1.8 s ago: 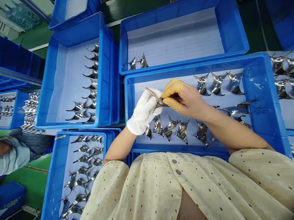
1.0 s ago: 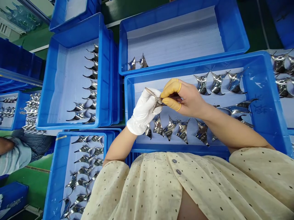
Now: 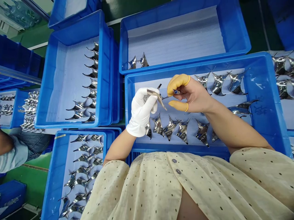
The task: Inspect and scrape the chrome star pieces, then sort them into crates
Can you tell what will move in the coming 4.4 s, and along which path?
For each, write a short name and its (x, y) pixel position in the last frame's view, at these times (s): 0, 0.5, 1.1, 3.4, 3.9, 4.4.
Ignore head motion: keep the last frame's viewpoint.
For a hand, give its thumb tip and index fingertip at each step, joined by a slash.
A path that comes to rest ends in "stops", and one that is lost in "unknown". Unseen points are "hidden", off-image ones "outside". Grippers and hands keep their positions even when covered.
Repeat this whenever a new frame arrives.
chrome star piece: (156, 97) (169, 87) (163, 96) (52, 53) hidden hidden
scraper tool with blue end: (173, 94) (186, 84) (180, 87) (181, 82) (172, 96) hidden
chrome star piece: (149, 131) (149, 131) (149, 131) (149, 131) (149, 131) (140, 125)
left hand: (157, 93)/(155, 94) (165, 100)/(166, 95) (167, 104)/(164, 94) (44, 58)/(47, 74) unknown
right hand: (167, 106)/(170, 95) (173, 85)/(171, 79) (166, 97)/(165, 84) (170, 84)/(165, 84) (159, 100)/(159, 100) (139, 118)/(138, 118)

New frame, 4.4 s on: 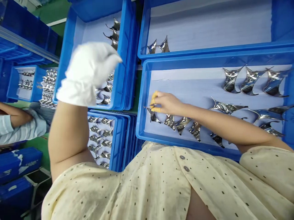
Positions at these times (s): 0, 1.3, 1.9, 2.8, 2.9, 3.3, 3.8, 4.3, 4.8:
scraper tool with blue end: hidden (220, 79) (232, 75) (216, 83) (215, 84) (215, 85) (214, 84) (216, 86) (229, 72)
chrome star piece: (153, 115) (192, 82) (194, 75) (191, 80) (191, 80) (192, 80) (190, 80) (189, 80) (201, 70)
right hand: (153, 108)/(152, 108) (198, 75)/(187, 76) (203, 74)/(196, 73) (184, 94)/(187, 79) (183, 94)/(186, 80) (185, 93)/(185, 78) (184, 98)/(184, 79) (185, 96)/(189, 73) (210, 66)/(209, 63)

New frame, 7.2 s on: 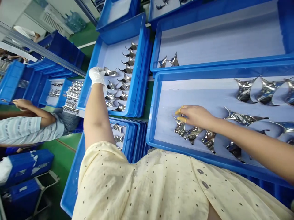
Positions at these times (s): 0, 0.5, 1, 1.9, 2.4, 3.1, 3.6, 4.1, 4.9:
scraper tool with blue end: hidden hidden hidden (224, 89) (226, 89) (236, 91) (251, 84) (253, 82) (263, 87)
chrome star piece: (181, 128) (181, 128) (175, 125) (202, 88) (201, 89) (202, 85) (215, 80) (220, 77) (222, 82)
right hand: (179, 117)/(176, 115) (179, 115)/(177, 115) (172, 119)/(175, 117) (202, 86)/(197, 89) (203, 87)/(196, 90) (205, 97)/(204, 91) (223, 81)/(223, 77) (237, 70)/(226, 69) (229, 81)/(222, 77)

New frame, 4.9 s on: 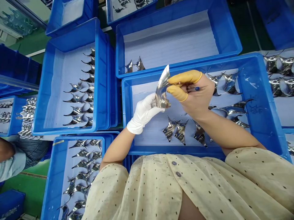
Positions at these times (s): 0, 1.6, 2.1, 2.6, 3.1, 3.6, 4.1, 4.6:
scraper tool with blue end: (192, 89) (201, 95) (193, 101) (188, 105) (186, 97) (183, 86) (177, 90) (176, 91)
chrome star piece: (162, 89) (63, 76) (76, 79) stops
chrome star piece: (170, 130) (170, 130) (170, 130) (170, 130) (168, 129) (156, 88) (157, 95) (157, 97)
left hand: (165, 109)/(163, 97) (68, 61)/(62, 55) (78, 82)/(72, 83) unknown
right hand: (167, 88)/(167, 82) (182, 101)/(183, 97) unknown

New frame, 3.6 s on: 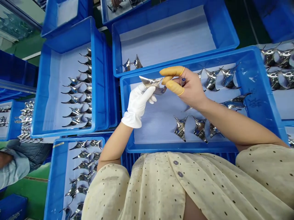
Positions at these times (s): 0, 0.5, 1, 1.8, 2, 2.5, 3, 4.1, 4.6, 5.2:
scraper tool with blue end: (181, 81) (175, 85) (174, 87) (177, 91) (179, 92) (178, 89) (190, 79) (224, 95) (237, 101) (207, 90)
chrome star piece: (153, 84) (155, 91) (155, 94) (152, 89) (151, 90) (160, 83) (165, 82) (50, 64) (72, 70) (72, 70)
chrome star piece: (201, 104) (201, 104) (201, 104) (201, 104) (201, 104) (201, 104) (201, 104) (201, 104) (201, 104) (185, 98)
left hand: (158, 86)/(157, 88) (170, 105)/(155, 98) (170, 105)/(155, 101) (150, 89)/(154, 97) (149, 89)/(153, 96) (129, 95)/(150, 79) (158, 96)/(157, 86) (61, 64)/(56, 60) unknown
right hand: (163, 84)/(159, 77) (156, 88)/(158, 88) (156, 90)/(156, 90) (156, 98)/(158, 95) (156, 103)/(154, 88) (168, 69)/(163, 71) (168, 71)/(175, 71) unknown

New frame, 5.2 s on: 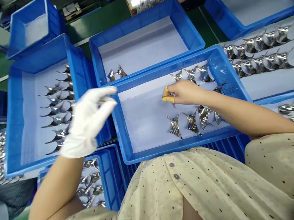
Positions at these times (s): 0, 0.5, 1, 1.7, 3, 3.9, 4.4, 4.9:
scraper tool with blue end: (188, 88) (162, 83) (155, 93) (157, 92) (169, 81) hidden hidden hidden
chrome star piece: (172, 98) (135, 90) (128, 94) (130, 94) (144, 85) (65, 80) (54, 80) hidden
left hand: (116, 103)/(115, 89) (146, 95)/(140, 102) (155, 104)/(146, 105) (154, 104)/(143, 104) (148, 99)/(146, 91) unknown
right hand: (163, 101)/(169, 99) (144, 93)/(145, 88) (139, 96)/(137, 97) (141, 95)/(138, 96) (147, 76)/(150, 76) unknown

